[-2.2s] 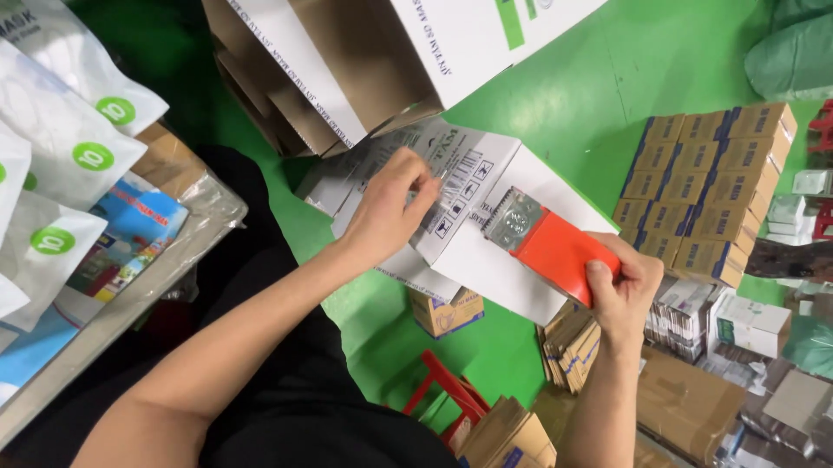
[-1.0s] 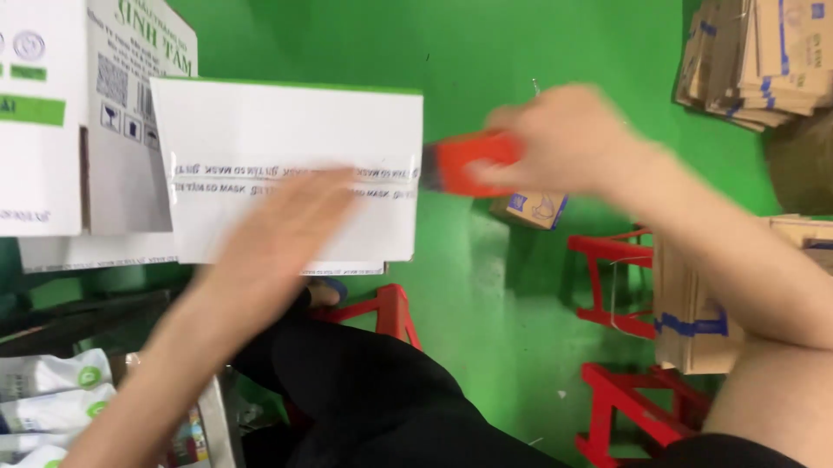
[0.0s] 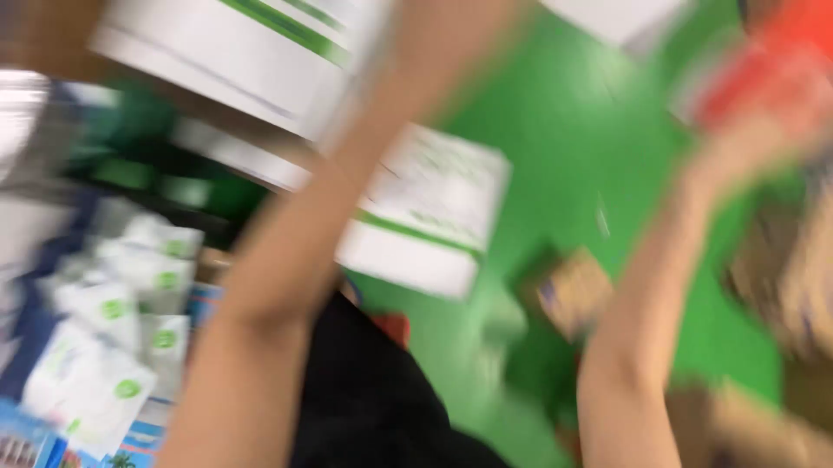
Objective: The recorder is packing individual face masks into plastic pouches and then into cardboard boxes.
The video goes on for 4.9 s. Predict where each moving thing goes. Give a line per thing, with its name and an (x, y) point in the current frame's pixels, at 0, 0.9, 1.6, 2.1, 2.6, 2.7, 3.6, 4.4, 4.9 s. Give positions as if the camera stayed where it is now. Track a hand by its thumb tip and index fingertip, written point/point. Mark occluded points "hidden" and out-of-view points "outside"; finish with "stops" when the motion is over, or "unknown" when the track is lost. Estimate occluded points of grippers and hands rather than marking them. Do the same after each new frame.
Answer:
red tape dispenser: (768, 65) hidden hidden hidden hidden hidden outside stops
white cardboard box with green print: (423, 214) (423, 214) (414, 109) (437, 91) (490, 166) (510, 143) (320, 140) stops
left hand: (546, 16)/outside (314, 193)/(301, 166) (338, 185)/(323, 166) (375, 137)/(379, 143) (378, 127)/(385, 131) (379, 129)/(384, 133) (120, 246)/(100, 221) outside (43, 353)/outside

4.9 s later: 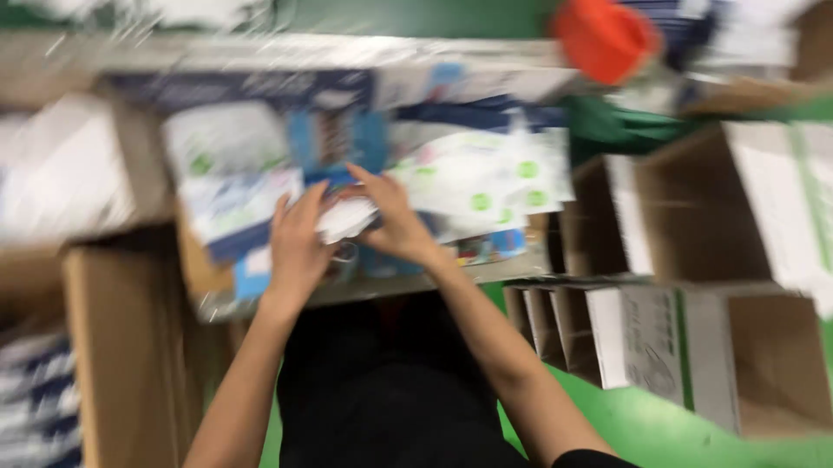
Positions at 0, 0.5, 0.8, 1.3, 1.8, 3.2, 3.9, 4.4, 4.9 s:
stack of white face masks: (345, 218) (326, 230) (324, 249) (341, 199) (315, 240) hidden hidden hidden hidden
white and navy mask pouch: (237, 195) (237, 195) (237, 195) (229, 199) (248, 217) (315, 189) (314, 256) (359, 249) (425, 215)
stack of white face masks: (243, 11) (243, 11) (243, 11) (243, 11) (243, 11) (243, 11) hidden hidden (317, 12)
left hand: (338, 239)/(323, 187) (325, 242)/(316, 213) (319, 263)/(322, 245) (261, 246)/(257, 231) (288, 244)/(287, 237) (365, 249)/(350, 234) (346, 216)/(346, 209) (309, 248)/(313, 234) (425, 239)/(407, 192)
right hand: (349, 237)/(360, 178) (360, 239)/(354, 194) (352, 267)/(323, 225) (358, 197)/(358, 181) (324, 233)/(323, 218) unknown

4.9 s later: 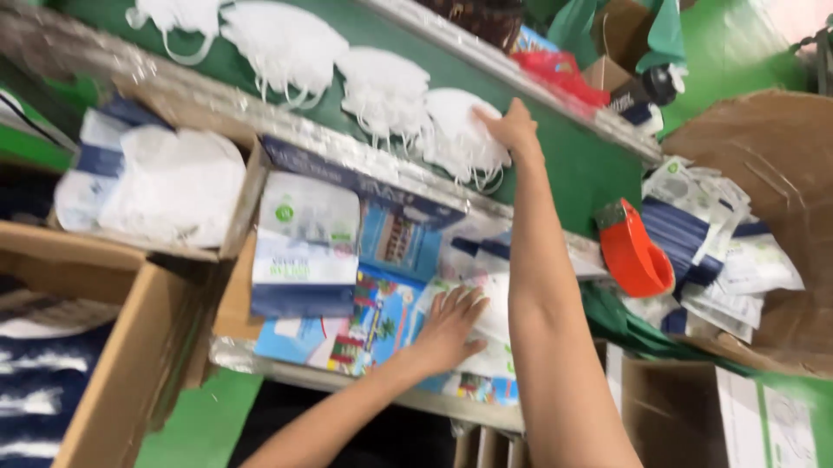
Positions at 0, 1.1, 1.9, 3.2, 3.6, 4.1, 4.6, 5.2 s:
white and navy mask pouch: (484, 319) (549, 332) (549, 332) (549, 332) (549, 332) (549, 332) (549, 332) hidden
stack of white face masks: (462, 130) (400, 336) (410, 348) (383, 315) (434, 307) hidden hidden hidden
white and navy mask pouch: (306, 257) (306, 257) (306, 257) (370, 307) (428, 306) (511, 394) (499, 393) (497, 305)
left hand: (479, 340)/(482, 294) (396, 355)/(401, 292) (387, 353)/(396, 333) (338, 321)/(326, 296) (383, 338)/(383, 324) (400, 390)/(404, 370) (398, 334)/(398, 323) (448, 308)/(434, 280)
right hand: (479, 104)/(514, 97) (394, 369)/(431, 300) (410, 353)/(412, 329) (379, 318)/(385, 300) (416, 320)/(425, 304) (435, 380)/(435, 371) (470, 367)/(473, 345) (517, 312)/(556, 308)

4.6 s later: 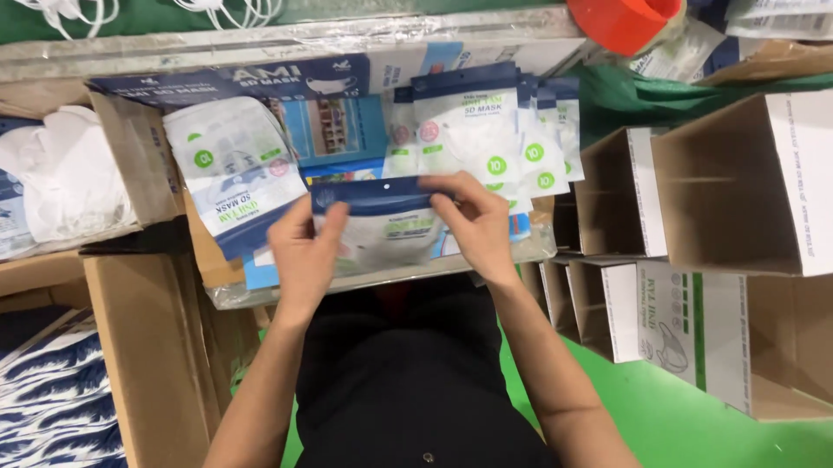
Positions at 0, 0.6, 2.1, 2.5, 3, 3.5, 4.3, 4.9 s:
white and navy mask pouch: (380, 224) (420, 129) hidden hidden hidden hidden hidden hidden
bunch of filled mask pouches: hidden (488, 134) (767, 344) (772, 326) (667, 295) (734, 329) stops
stack of white face masks: hidden hidden hidden hidden hidden hidden outside (370, 213)
left hand: (335, 206)/(332, 195) (414, 156)/(389, 133) (649, 282)/(694, 261) (687, 328)/(720, 326) (686, 339)/(731, 328) (658, 339)/(691, 318) (378, 147)/(342, 89) (370, 230)/(323, 167)
right hand: (432, 206)/(424, 182) (493, 125)/(541, 98) (772, 341)/(752, 313) (797, 355)/(773, 331) (673, 306)/(672, 317) (735, 229)/(747, 215) outside (364, 232)/(367, 159)

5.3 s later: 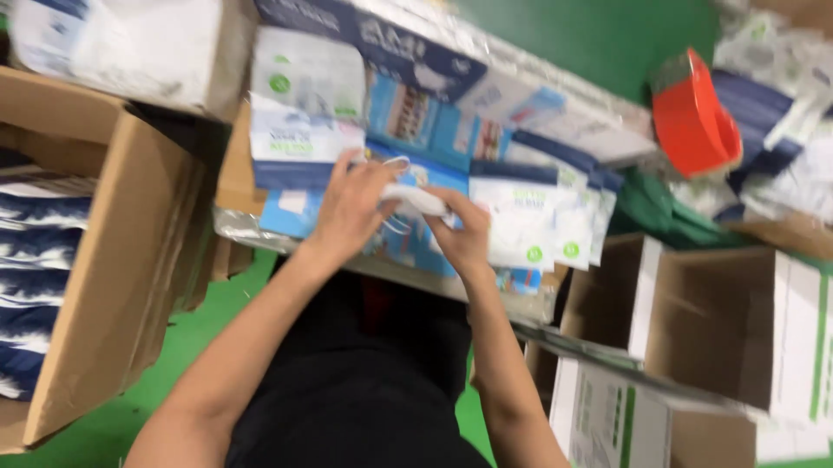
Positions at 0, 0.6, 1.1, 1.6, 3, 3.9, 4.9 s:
stack of white face masks: (410, 199) (370, 165) (424, 190) (398, 200) hidden hidden hidden
white and navy mask pouch: (307, 124) (309, 137) (346, 156) (330, 146) (501, 205) hidden hidden
bunch of filled mask pouches: (540, 208) (540, 208) (540, 208) (540, 208) (526, 220) (503, 199) outside
left hand: (399, 212)/(402, 159) (334, 177)/(342, 169) (378, 195)/(379, 187) (373, 191)/(363, 169) (463, 225)/(457, 178) (458, 227)/(464, 159) (617, 433)/(665, 445)
right hand: (416, 214)/(422, 182) (373, 168)/(385, 153) (403, 189)/(414, 174) (401, 206)/(403, 190) (546, 207)/(578, 203) (485, 239)/(556, 182) outside

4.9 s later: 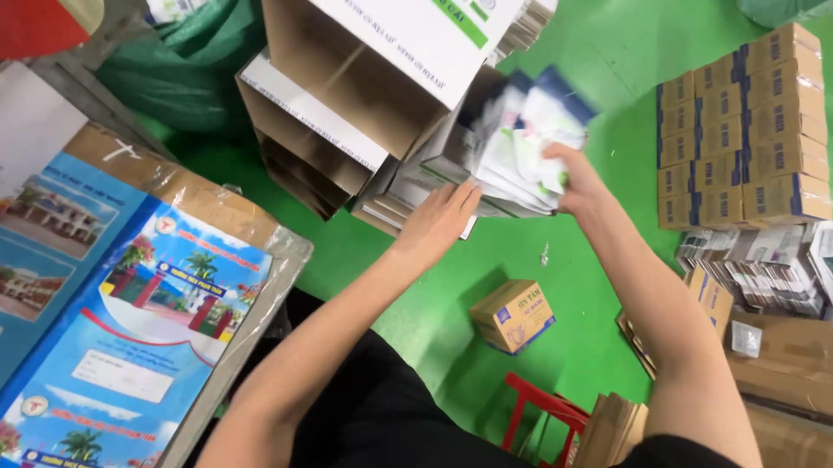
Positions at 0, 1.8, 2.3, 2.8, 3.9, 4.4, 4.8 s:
bunch of filled mask pouches: (527, 143) hidden hidden (446, 329) stops
stack of white face masks: hidden outside outside (50, 409) (47, 454) (81, 427) hidden
right hand: (545, 153)/(530, 145) outside outside (87, 443)/outside outside/(3, 450) (49, 464)/(39, 434) (57, 428)/(24, 419)

